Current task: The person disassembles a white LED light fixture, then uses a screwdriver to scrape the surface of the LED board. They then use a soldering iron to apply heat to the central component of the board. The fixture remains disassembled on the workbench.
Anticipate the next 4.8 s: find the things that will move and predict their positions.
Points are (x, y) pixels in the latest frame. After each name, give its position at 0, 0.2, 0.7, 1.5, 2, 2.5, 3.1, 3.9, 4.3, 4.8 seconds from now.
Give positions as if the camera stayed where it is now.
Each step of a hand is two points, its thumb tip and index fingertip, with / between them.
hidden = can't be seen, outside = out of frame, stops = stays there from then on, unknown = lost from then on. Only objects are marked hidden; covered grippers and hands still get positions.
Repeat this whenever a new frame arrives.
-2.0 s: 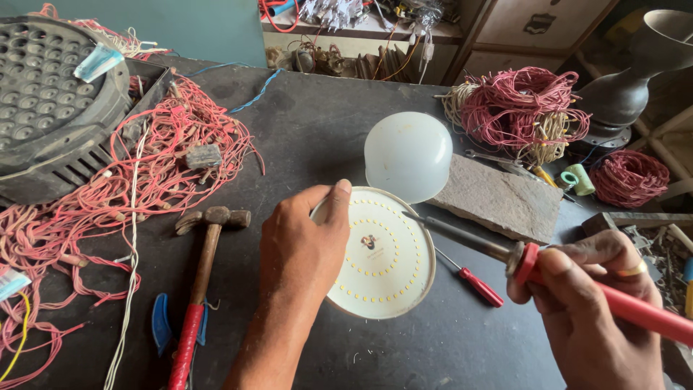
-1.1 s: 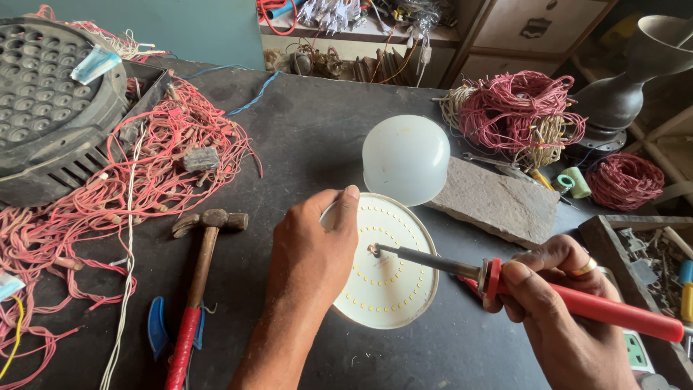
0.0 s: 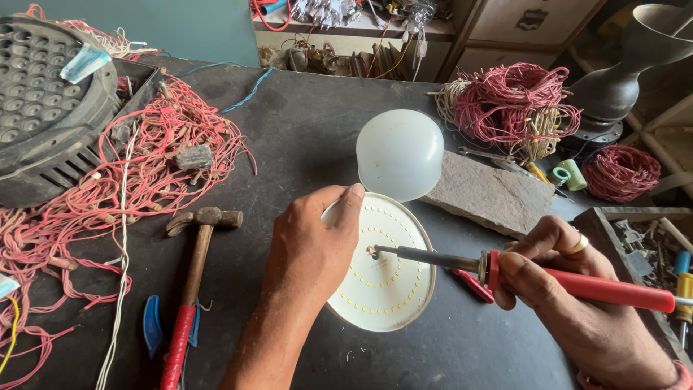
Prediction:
white LED bulb base with round LED board: (376, 261) (377, 263) (382, 255) (380, 255) (363, 243) stops
red-handled soldering iron: (507, 271) (507, 271) (508, 274) (525, 236) (502, 248) (492, 274) (462, 291) (445, 300) (422, 313) (407, 316)
left hand: (362, 186)/(355, 205) (363, 188)/(356, 203) (351, 187)/(353, 200) (347, 181)/(346, 204) (332, 192)/(329, 176) (353, 199)/(339, 183) (364, 174)/(339, 191) (364, 172)/(344, 190) (352, 183)/(343, 183) (348, 182)/(345, 179)
right hand: (517, 263)/(518, 264) (518, 261)/(520, 264) (514, 268)/(520, 269) (534, 239)/(546, 231) (530, 247)/(518, 240) (501, 264)/(501, 272) (469, 286)/(467, 291) (460, 295)/(457, 304) (433, 309)/(434, 322) (419, 320)/(419, 333)

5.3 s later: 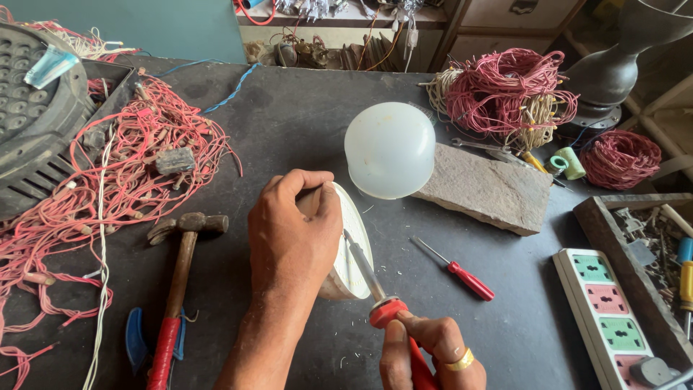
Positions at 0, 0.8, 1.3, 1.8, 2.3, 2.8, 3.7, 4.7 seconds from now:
red-handled soldering iron: (392, 320) (390, 319) (391, 321) (395, 320) (421, 306) (503, 275) (525, 262) (465, 286)
right hand: (400, 325)/(405, 340) (394, 323)/(399, 337) (397, 323)/(399, 337) (402, 323)/(405, 341) (439, 303)/(434, 317) (523, 270)/(518, 281) (539, 249)/(531, 258) (482, 279)/(476, 292)

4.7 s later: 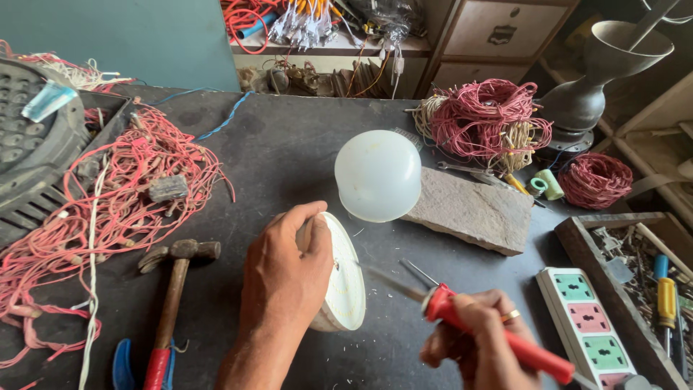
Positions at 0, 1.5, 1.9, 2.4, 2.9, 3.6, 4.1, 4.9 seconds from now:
red-handled soldering iron: (453, 310) (419, 334) (416, 334) (415, 333) (413, 336) (431, 327) (423, 333) (427, 327)
right hand: (468, 303)/(463, 316) (437, 324)/(442, 337) (435, 326)/(437, 337) (434, 327)/(438, 341) (430, 327)/(434, 344) (450, 322)/(450, 335) (443, 326)/(443, 338) (446, 319)/(448, 333)

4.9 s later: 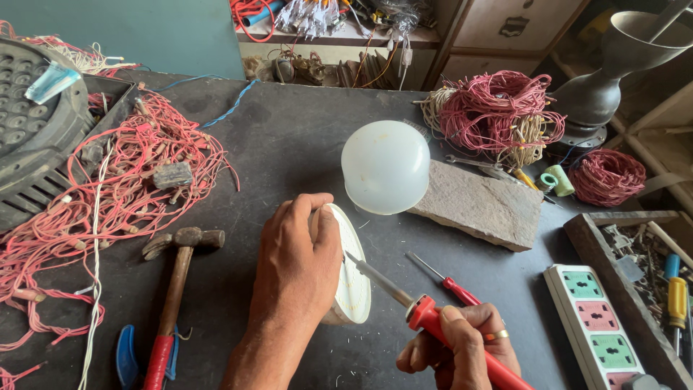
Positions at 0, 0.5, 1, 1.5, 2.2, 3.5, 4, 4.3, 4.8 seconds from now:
red-handled soldering iron: (433, 320) (430, 321) (431, 321) (439, 314) (442, 307) (441, 305) (437, 310) stops
right hand: (453, 312)/(455, 326) (450, 312)/(451, 326) (449, 310)/(452, 323) (455, 301)/(452, 318) (458, 293)/(453, 309) (457, 288)/(455, 308) (453, 294)/(450, 312) (450, 301)/(448, 319) (452, 302)/(451, 315)

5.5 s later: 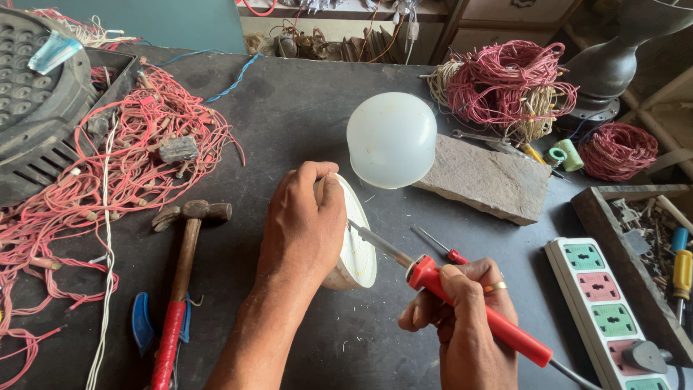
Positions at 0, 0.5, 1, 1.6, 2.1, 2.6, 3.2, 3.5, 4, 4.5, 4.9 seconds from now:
red-handled soldering iron: (436, 281) (443, 282) (436, 282) (431, 286) (424, 295) (422, 296) (419, 297) (418, 298) (451, 285) (454, 278) (454, 275)
right hand: (453, 269)/(450, 282) (459, 271)/(456, 284) (455, 271)/(451, 286) (449, 277)/(443, 292) (439, 285)/(434, 301) (435, 284)/(433, 301) (429, 288)/(429, 304) (428, 291)/(429, 307) (465, 278)/(464, 299) (470, 263)/(470, 279) (471, 260)/(469, 279)

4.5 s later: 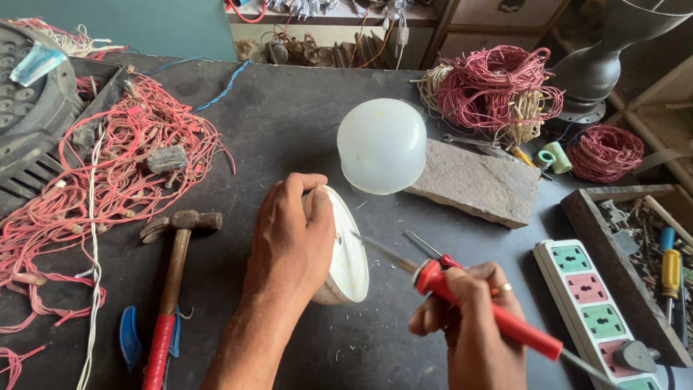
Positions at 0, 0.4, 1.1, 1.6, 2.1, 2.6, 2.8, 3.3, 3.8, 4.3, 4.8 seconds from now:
red-handled soldering iron: (444, 286) (444, 283) (436, 289) (434, 291) (435, 289) (431, 294) (431, 295) (447, 289) (435, 293) (426, 300) (421, 303)
right hand: (459, 270)/(460, 287) (461, 267)/(459, 287) (452, 272)/(449, 289) (452, 276)/(446, 289) (452, 274)/(445, 287) (445, 279)/(445, 292) (447, 281)/(444, 296) (464, 279)/(453, 293) (453, 278)/(454, 293) (444, 290)/(447, 305) (439, 294)/(435, 311)

